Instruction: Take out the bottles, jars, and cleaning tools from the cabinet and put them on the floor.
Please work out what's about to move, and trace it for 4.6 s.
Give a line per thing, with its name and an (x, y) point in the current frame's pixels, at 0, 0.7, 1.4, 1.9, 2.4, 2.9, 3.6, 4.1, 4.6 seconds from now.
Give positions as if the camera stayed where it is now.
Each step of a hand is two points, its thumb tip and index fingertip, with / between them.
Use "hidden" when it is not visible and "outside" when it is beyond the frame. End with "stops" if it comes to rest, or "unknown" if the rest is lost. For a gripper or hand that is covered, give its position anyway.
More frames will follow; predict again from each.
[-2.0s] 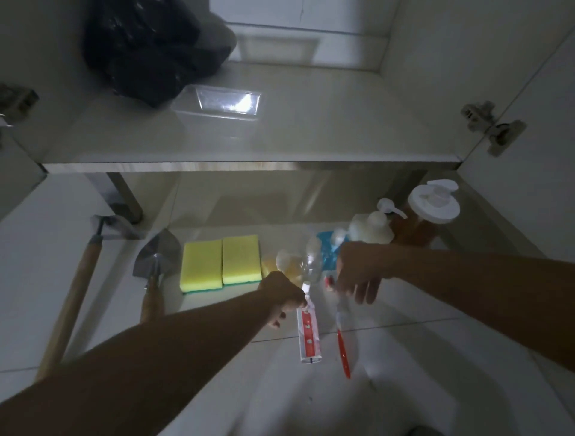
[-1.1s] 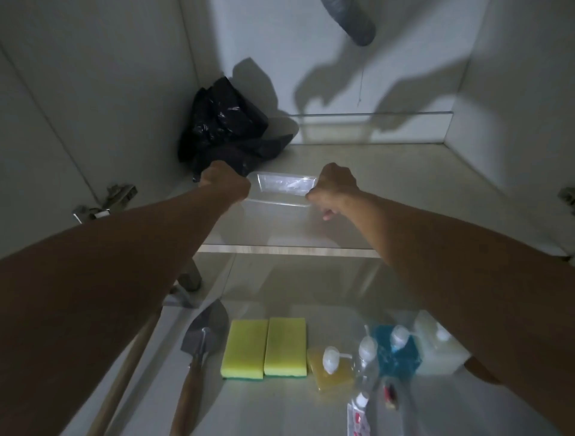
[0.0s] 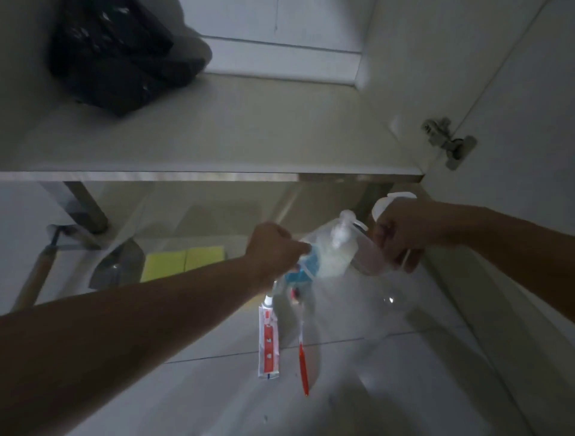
clear plastic container: (341, 279) (357, 320) (349, 302) stops
black plastic bag: (121, 54) (121, 54) (121, 54) (121, 54) (114, 64) (116, 75) (125, 89) (131, 105) (10, 193)
left hand: (310, 252)/(298, 250) (349, 327)/(338, 319) (173, 132)/(158, 130) (112, 116)/(64, 99) (106, 98)/(60, 87) (131, 106)/(46, 53) (101, 106)/(95, 87) (94, 135)/(98, 120) outside
right hand: (388, 260)/(382, 250) (389, 321)/(396, 312) (230, 126)/(238, 123) (139, 88)/(144, 51) (126, 77)/(70, 4) (133, 100)/(106, 76) (155, 105)/(130, 90) (150, 120)/(154, 116) (67, 212)/(60, 211)

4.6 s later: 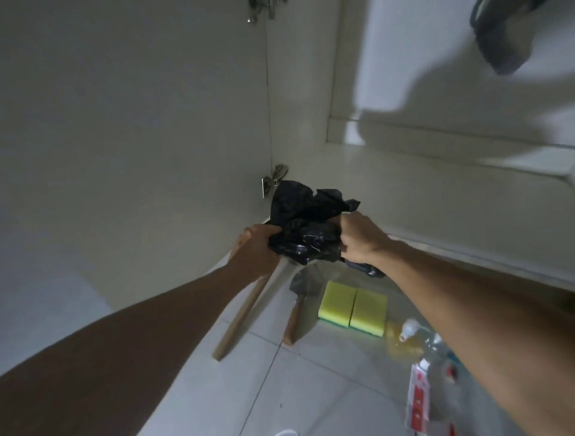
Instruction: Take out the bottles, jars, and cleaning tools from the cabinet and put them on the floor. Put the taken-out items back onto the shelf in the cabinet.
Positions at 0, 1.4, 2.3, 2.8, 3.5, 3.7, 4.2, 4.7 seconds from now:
black plastic bag: (308, 225) outside (229, 391) stops
red and white toothpaste tube: (418, 398) (418, 398) (418, 398) (418, 398) (414, 395) (414, 393) (469, 384) (515, 435)
red toothbrush: (452, 400) (452, 400) (452, 400) (452, 400) outside (470, 433) outside outside
left hand: (278, 244)/(285, 248) outside outside/(305, 401) (431, 409)/(414, 375) (428, 400)/(407, 377) (426, 397)/(408, 378) (470, 380)/(455, 377) (535, 426)/(510, 416)
right hand: (333, 243)/(331, 242) outside/(145, 424) (366, 430)/(370, 391) (492, 420)/(492, 416) (458, 382)/(457, 390) (467, 404)/(473, 412) outside outside

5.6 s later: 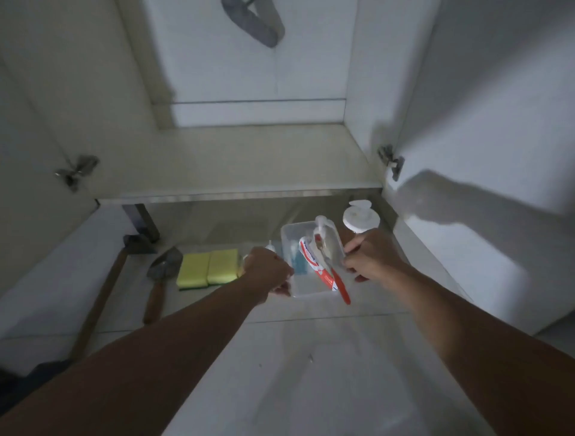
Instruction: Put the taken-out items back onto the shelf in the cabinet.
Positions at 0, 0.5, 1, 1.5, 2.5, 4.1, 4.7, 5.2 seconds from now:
clear plastic container: (312, 258) outside hidden outside outside hidden hidden hidden
red and white toothpaste tube: (317, 263) (132, 22) hidden outside outside hidden hidden hidden
red toothbrush: (334, 272) (166, 24) hidden outside outside hidden hidden hidden
large amber pump bottle: (361, 223) (361, 223) hidden hidden hidden (361, 202) (342, 112) (334, 114)
left hand: (291, 276)/(287, 272) (18, 6)/(6, 6) unknown
right hand: (346, 263)/(342, 258) outside unknown

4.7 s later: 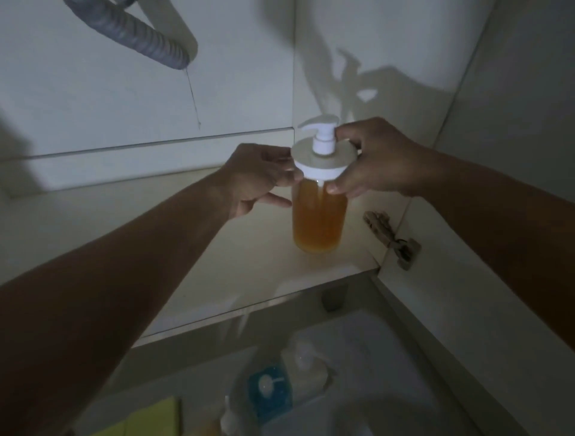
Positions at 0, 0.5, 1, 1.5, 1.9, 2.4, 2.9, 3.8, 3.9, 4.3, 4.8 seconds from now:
large amber pump bottle: (321, 193) (296, 168) (286, 144) (283, 134) stops
square cream pump bottle: (305, 373) (305, 373) (305, 373) (305, 373) (305, 373) (305, 373) (308, 374) (293, 225) (288, 202) (288, 171) (287, 152)
left hand: (303, 179)/(298, 160) (288, 159)/(279, 139) (288, 183)/(278, 165) (290, 176)/(271, 152) (279, 187)/(269, 176) (267, 250)/(262, 236) (292, 400)/(277, 344) (287, 233)/(275, 198) (282, 207)/(269, 177) (286, 169)/(273, 152) (285, 169)/(278, 167)
right hand: (328, 196)/(320, 152) (304, 159)/(299, 136) (298, 121)/(296, 107) (297, 105)/(297, 101) (295, 130)/(294, 117) (285, 225)/(283, 217) (329, 395)/(304, 340) (308, 235)/(294, 192) (300, 210)/(286, 171) (292, 168)/(286, 147) (303, 144)/(300, 140)

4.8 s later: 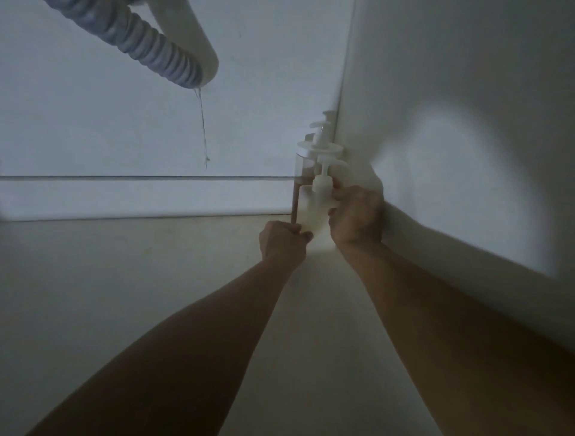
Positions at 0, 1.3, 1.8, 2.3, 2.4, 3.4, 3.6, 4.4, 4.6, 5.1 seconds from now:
blue pump bottle: outside outside outside outside outside (342, 303) (338, 277) (333, 252) (341, 251) (328, 248)
small clear pump bottle: outside outside outside outside outside (284, 318) (298, 292) (303, 281) (306, 274) (346, 260)
left hand: (311, 232)/(301, 227) outside outside outside outside (296, 340)/(284, 279) (310, 319)/(288, 262) (312, 317)/(291, 279) (319, 318)/(300, 278) (331, 281)/(322, 276)
right hand: (343, 200)/(338, 194) outside outside outside outside (346, 327)/(348, 277) (361, 279)/(355, 238) (353, 249)/(353, 225) (361, 220)/(356, 205) (350, 230)/(355, 210)

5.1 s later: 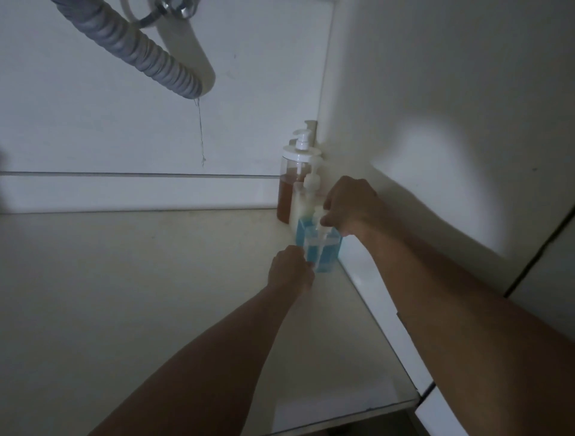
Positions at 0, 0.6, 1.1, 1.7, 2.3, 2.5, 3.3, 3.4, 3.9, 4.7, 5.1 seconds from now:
small yellow pump bottle: outside outside outside outside outside outside (332, 275) (327, 278) (318, 276) hidden hidden
yellow sponge with green pad: outside outside outside outside outside outside (273, 270) (274, 267) (266, 244) (264, 212) (262, 212)
left hand: (310, 261)/(303, 257) (310, 276)/(293, 253) outside outside outside outside/(123, 432) (272, 292)/(265, 242) (272, 287)/(267, 239) (260, 258)/(258, 234) (257, 230)/(264, 209) (247, 248)/(242, 221)
right hand: (325, 218)/(328, 203) (340, 209)/(337, 203) outside outside outside outside/(182, 401) (345, 255)/(348, 232) (348, 249)/(344, 224) (325, 280)/(321, 271) (310, 258)/(318, 243) (317, 259)/(310, 247)

